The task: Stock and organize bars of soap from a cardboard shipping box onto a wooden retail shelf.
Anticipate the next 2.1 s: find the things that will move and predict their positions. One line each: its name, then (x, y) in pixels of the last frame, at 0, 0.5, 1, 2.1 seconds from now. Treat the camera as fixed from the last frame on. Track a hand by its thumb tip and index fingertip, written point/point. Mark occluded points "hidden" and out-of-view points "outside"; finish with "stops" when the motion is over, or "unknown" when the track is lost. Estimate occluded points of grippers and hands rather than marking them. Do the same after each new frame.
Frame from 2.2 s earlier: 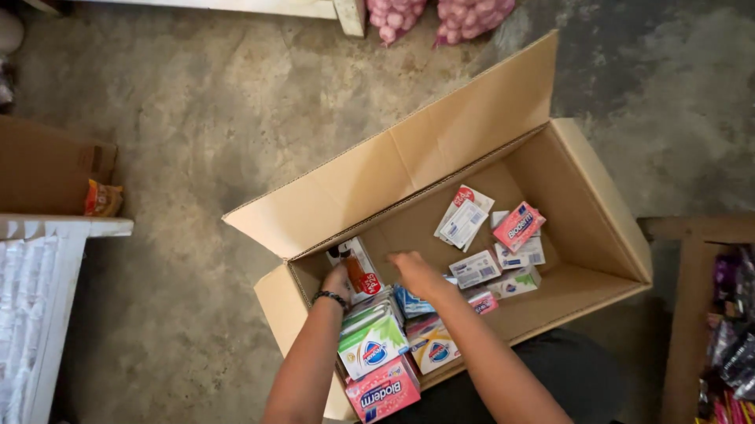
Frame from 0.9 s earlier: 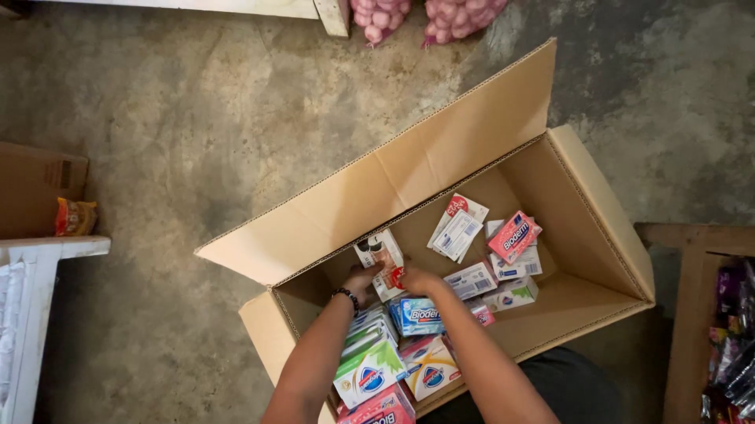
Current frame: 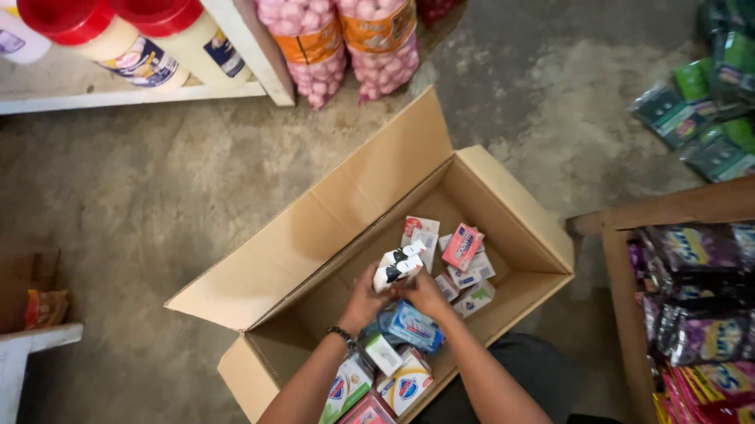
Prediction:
stack of white Kojie San soap boxes: (399, 266) (465, 260) (701, 341) hidden
left hand: (396, 290)/(387, 264) (443, 246)/(443, 226) (657, 303)/(658, 260) unknown
right hand: (397, 290)/(408, 261) (511, 264)/(486, 252) outside unknown

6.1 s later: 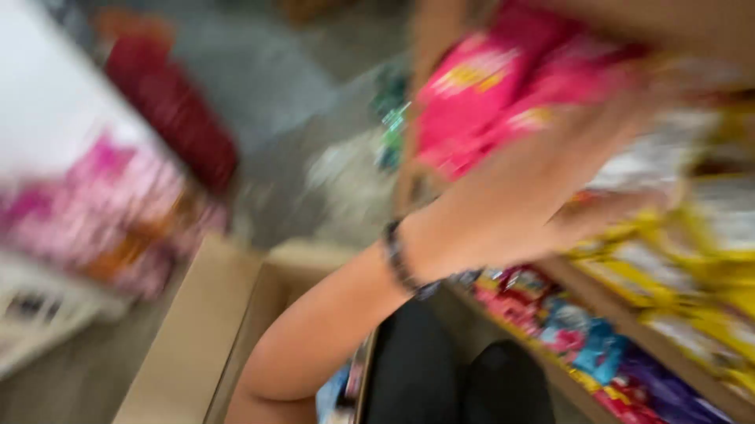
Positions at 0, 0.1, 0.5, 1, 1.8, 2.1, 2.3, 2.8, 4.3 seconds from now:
white Kojie San soap box: hidden (292, 325) (292, 325) (292, 325) (284, 323) (307, 305) (331, 285) (432, 162) hidden
left hand: (644, 191)/(648, 91) (475, 255)/(487, 206) (273, 337)/(276, 339) (298, 366)/(290, 364) (292, 340)/(284, 344) (303, 339)/(306, 336) (325, 320)/(327, 304) (429, 236)/(404, 174) (685, 154)/(699, 84)

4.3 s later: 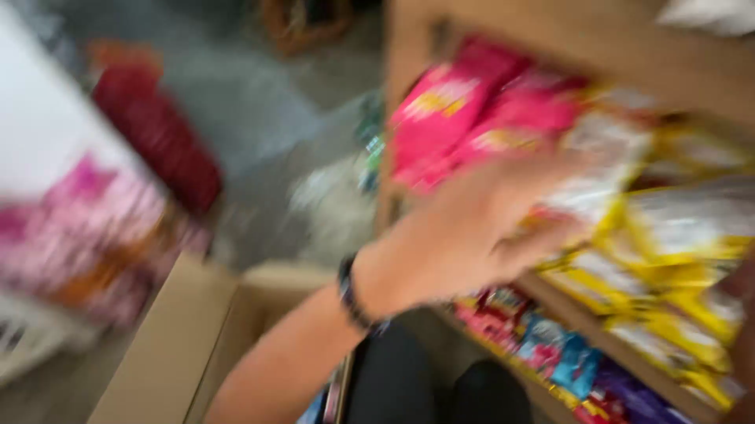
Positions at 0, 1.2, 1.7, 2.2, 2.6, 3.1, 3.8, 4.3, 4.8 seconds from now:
open cardboard shipping box: (230, 353) (213, 402) (223, 357) (218, 375) (221, 376) (217, 376) (225, 363) (240, 357) (232, 355)
left hand: (579, 233)/(587, 170) outside outside outside outside outside outside outside outside
right hand: (643, 305)/(632, 280) (335, 321)/(339, 292) (362, 308)/(371, 283) (352, 328)/(357, 287) (340, 330)/(353, 297) (330, 325)/(335, 291) (340, 315)/(341, 278) (352, 318)/(359, 284) (263, 422)/(259, 397)

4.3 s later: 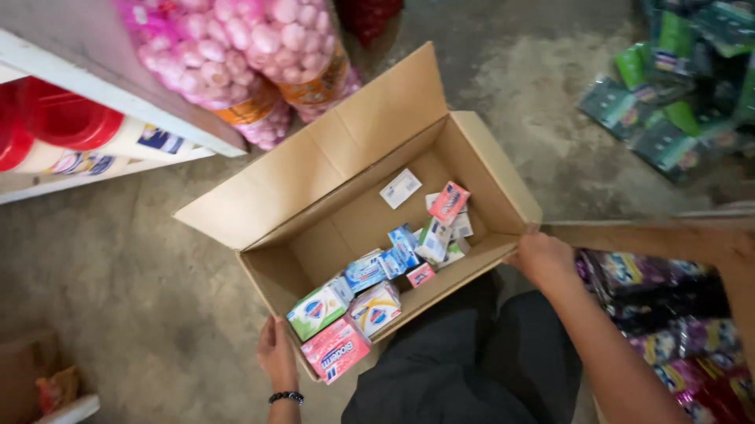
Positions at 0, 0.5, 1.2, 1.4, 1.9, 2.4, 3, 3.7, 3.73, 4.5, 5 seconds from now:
pair of pink Bioderm soap boxes: (335, 350) (335, 350) (335, 350) (335, 350) (330, 358) (336, 362) (350, 361) outside outside hidden hidden
left hand: (275, 321)/(268, 315) (320, 291)/(314, 279) (320, 304)/(318, 290) (310, 300)/(306, 292) (344, 371)/(306, 340) (341, 374)/(311, 348) (343, 360)/(334, 334) (643, 302)/(658, 249) (724, 324)/(739, 255) unknown
right hand: (505, 258)/(535, 226) (379, 304)/(381, 276) (389, 292)/(388, 264) (406, 258)/(401, 251) (355, 356)/(354, 325) (362, 354)/(355, 322) (381, 332)/(369, 311) (658, 423)/outside outside unknown

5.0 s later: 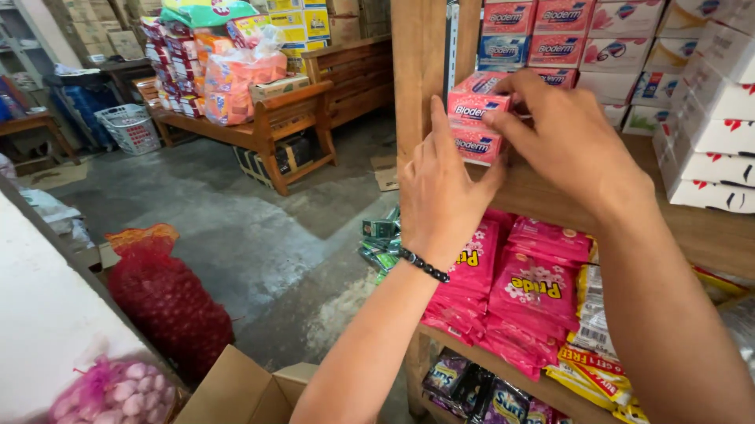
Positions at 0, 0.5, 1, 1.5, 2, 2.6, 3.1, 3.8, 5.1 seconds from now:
pair of pink Bioderm soap boxes: (480, 115) (483, 91) (488, 99) (457, 120) stops
pink Bioderm soap box: hidden hidden hidden hidden outside outside outside outside (474, 69)
left hand: (500, 155)/(427, 94) (504, 117)/(454, 63) (502, 127)/(457, 75) (467, 205)/(445, 174) outside outside outside outside (455, 132)/(457, 68)
right hand: (488, 115)/(513, 95) (503, 82)/(492, 61) (508, 78)/(508, 73) (507, 147)/(513, 136) outside outside outside outside (508, 62)/(522, 66)

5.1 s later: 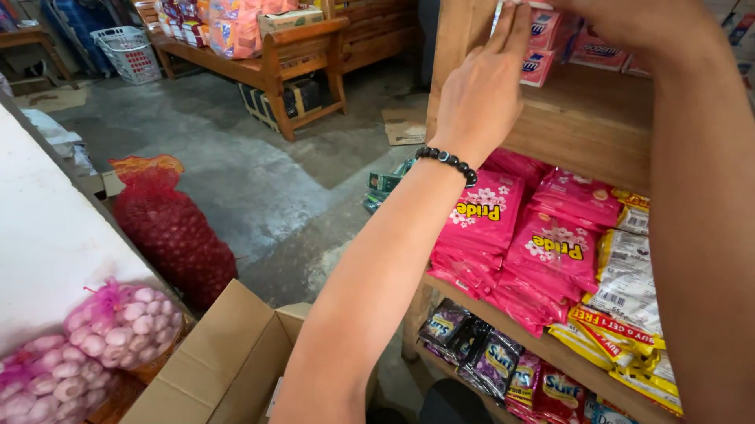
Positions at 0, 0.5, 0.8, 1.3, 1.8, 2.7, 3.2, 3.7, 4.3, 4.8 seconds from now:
pink Bioderm soap box: (545, 4) hidden hidden hidden hidden hidden hidden hidden hidden outside
pink Bioderm soap box: outside outside outside outside outside outside outside outside (425, 199) outside
left hand: (502, 86)/(522, 3) (516, 53)/(530, 31) (486, 143)/(488, 113) outside outside outside outside outside (410, 259)/(385, 199) outside

